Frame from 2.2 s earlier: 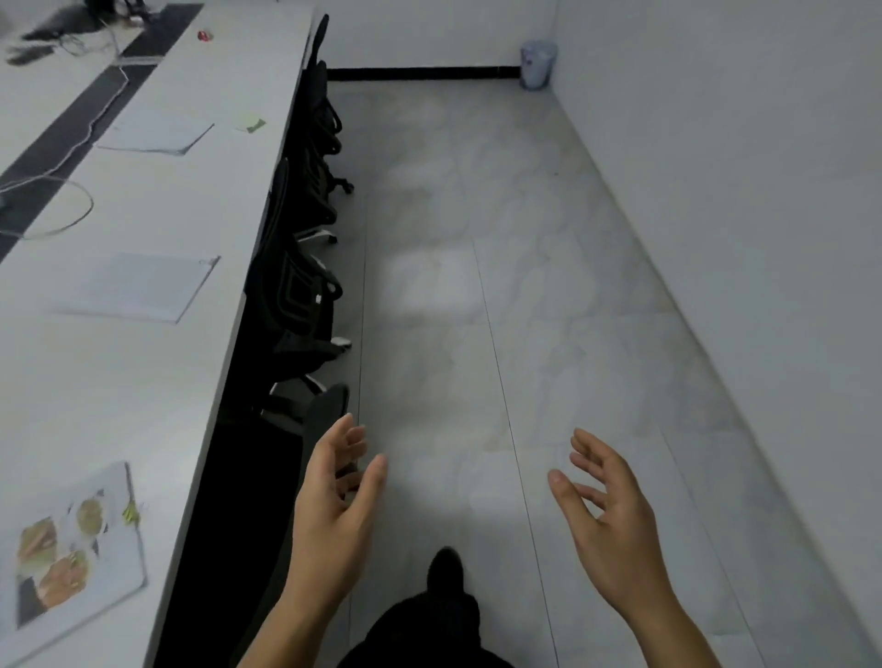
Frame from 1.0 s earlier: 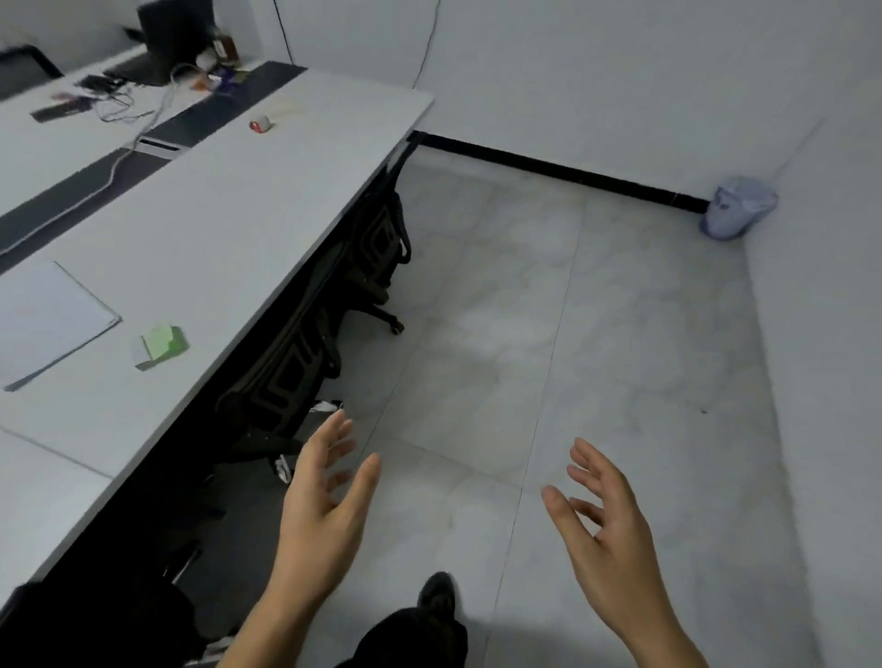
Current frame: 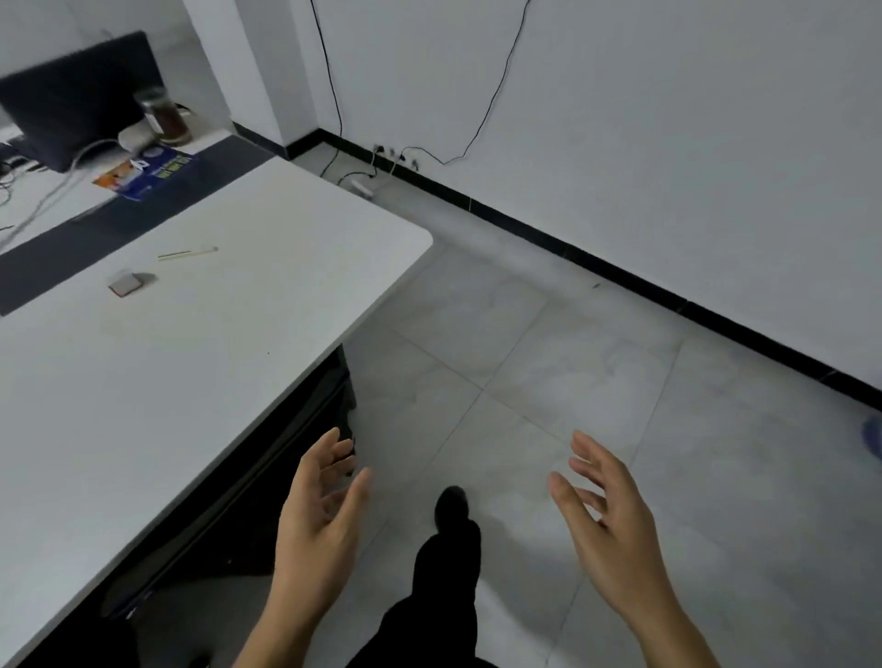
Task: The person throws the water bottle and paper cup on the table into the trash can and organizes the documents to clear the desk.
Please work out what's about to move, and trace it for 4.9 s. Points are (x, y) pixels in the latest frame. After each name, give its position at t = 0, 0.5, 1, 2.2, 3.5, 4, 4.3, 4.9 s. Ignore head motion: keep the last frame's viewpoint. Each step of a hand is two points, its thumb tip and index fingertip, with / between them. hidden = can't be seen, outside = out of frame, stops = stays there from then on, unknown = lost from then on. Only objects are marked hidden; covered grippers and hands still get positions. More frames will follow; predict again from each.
left hand: (365, 475)/(342, 427) (459, 140)/(446, 121) (414, 66)/(395, 61) outside outside outside outside outside
right hand: (556, 480)/(573, 435) (594, 161)/(605, 147) (499, 45)/(497, 36) outside outside outside outside outside

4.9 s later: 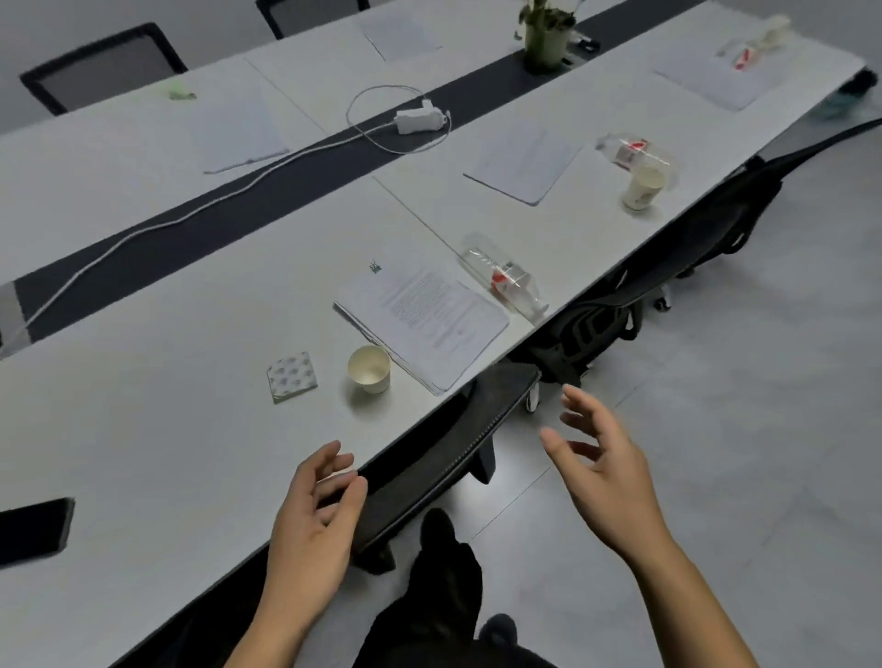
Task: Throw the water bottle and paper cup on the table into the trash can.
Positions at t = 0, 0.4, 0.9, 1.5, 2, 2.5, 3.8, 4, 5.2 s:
paper cup: (369, 369) (369, 369) (382, 367) (414, 267) (596, 285) outside outside outside outside
clear water bottle with red label: (502, 280) (502, 280) (491, 263) (521, 238) (794, 373) outside outside outside outside
left hand: (359, 478)/(345, 442) (388, 365)/(331, 332) (405, 355)/(364, 342) (453, 256)/(385, 234) (633, 298)/(587, 252) outside outside outside outside
right hand: (547, 431)/(562, 385) (517, 313)/(537, 280) (498, 282)/(518, 258) (534, 261)/(554, 227) (797, 385)/(856, 370) outside outside outside outside

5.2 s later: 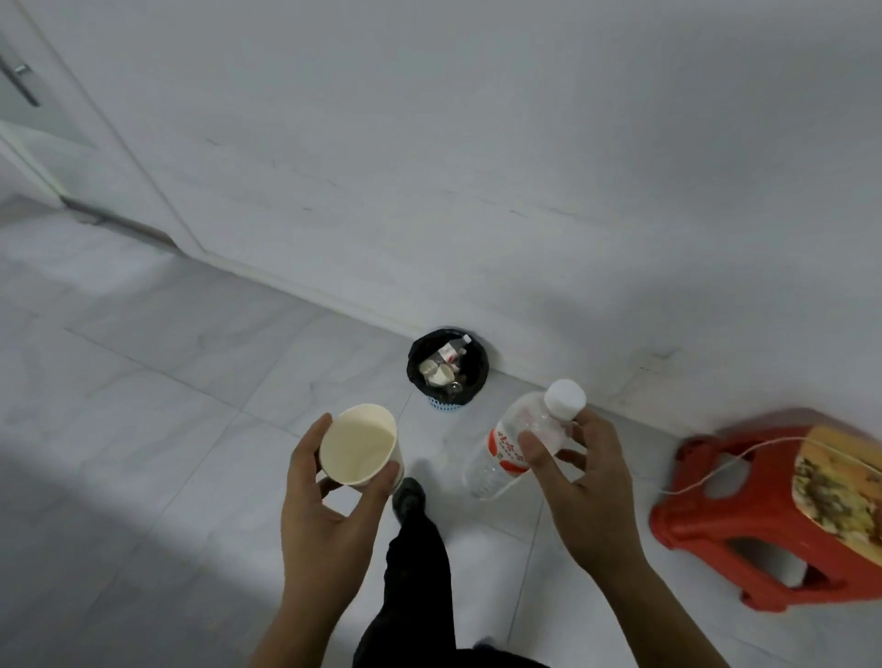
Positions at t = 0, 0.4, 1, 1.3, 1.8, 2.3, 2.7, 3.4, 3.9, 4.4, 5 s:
paper cup: (361, 446) (384, 272) (447, 337) (439, 372) (432, 378) stops
clear water bottle with red label: (521, 441) (481, 279) (484, 336) (472, 355) stops
left hand: (403, 471)/(333, 418) (402, 281)/(373, 251) (456, 342)/(442, 327) (442, 376)/(436, 359) (423, 346)/(413, 341) (294, 272)/(257, 263) (301, 497)/(231, 544) unknown
right hand: (530, 443)/(557, 403) (481, 265)/(504, 254) (482, 330)/(496, 324) (469, 349)/(483, 344) (461, 340)/(468, 338) (376, 211)/(376, 202) (323, 305)/(295, 303) outside unknown

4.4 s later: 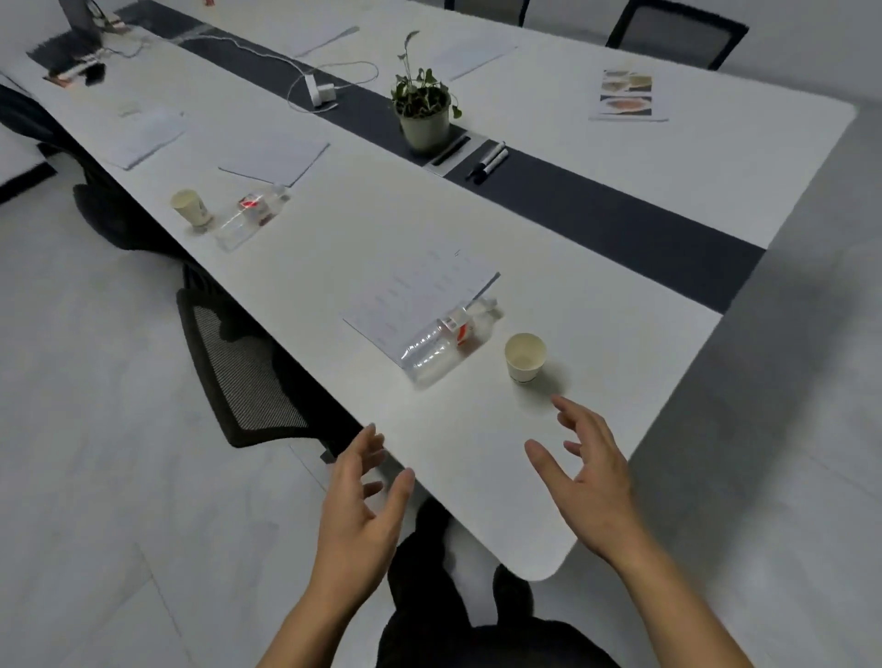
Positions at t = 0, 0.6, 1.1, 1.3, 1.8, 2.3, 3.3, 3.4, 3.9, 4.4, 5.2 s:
paper cup: (525, 357) (525, 357) (551, 340) (610, 415) outside hidden hidden hidden outside outside outside
clear water bottle with red label: (449, 340) (457, 333) (432, 242) (493, 281) (842, 588) hidden hidden hidden outside outside outside
left hand: (411, 469)/(377, 422) (447, 345)/(422, 319) (407, 253)/(407, 238) (460, 286)/(473, 268) (792, 652)/(825, 583) unknown
right hand: (532, 445)/(550, 398) (487, 357)/(550, 324) (519, 334)/(572, 301) (570, 403)/(643, 378) outside unknown

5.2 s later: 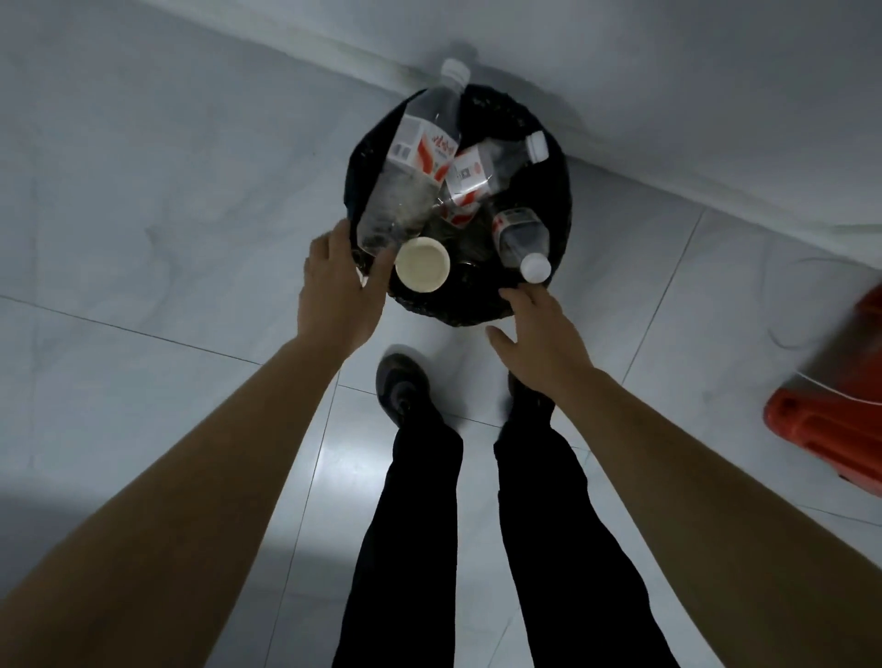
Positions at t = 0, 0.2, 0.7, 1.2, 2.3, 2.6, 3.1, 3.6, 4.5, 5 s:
left hand: (390, 250)/(344, 216) (303, 334)/(267, 300) unknown
right hand: (489, 326)/(504, 287) (530, 349)/(539, 314) unknown

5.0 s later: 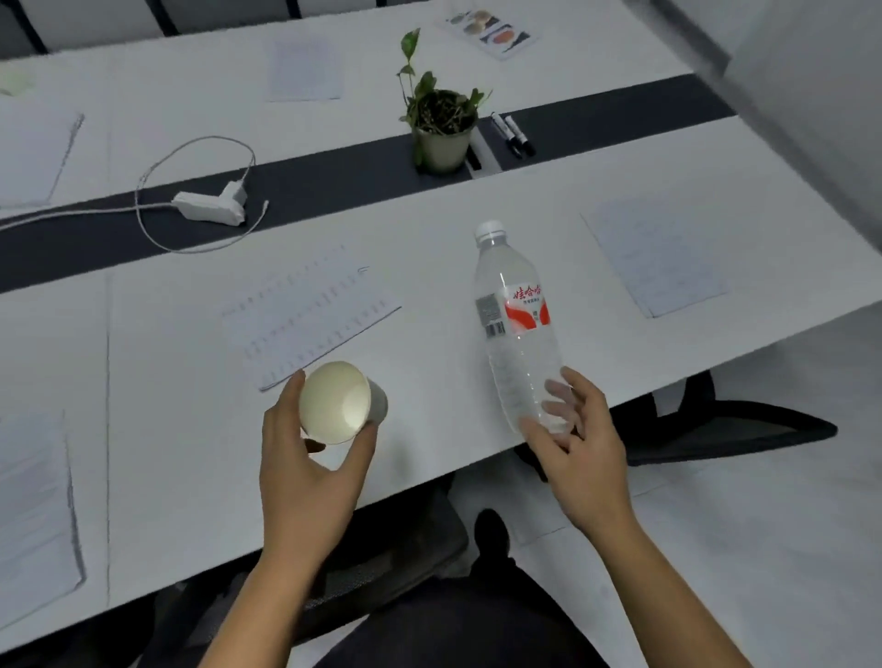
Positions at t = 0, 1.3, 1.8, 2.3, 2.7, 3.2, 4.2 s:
paper cup: (342, 402) outside outside outside outside outside outside
clear water bottle with red label: (520, 335) outside outside outside outside outside outside
left hand: (380, 428)/(303, 370) outside outside outside outside outside outside
right hand: (523, 422)/(559, 370) outside outside outside outside outside outside

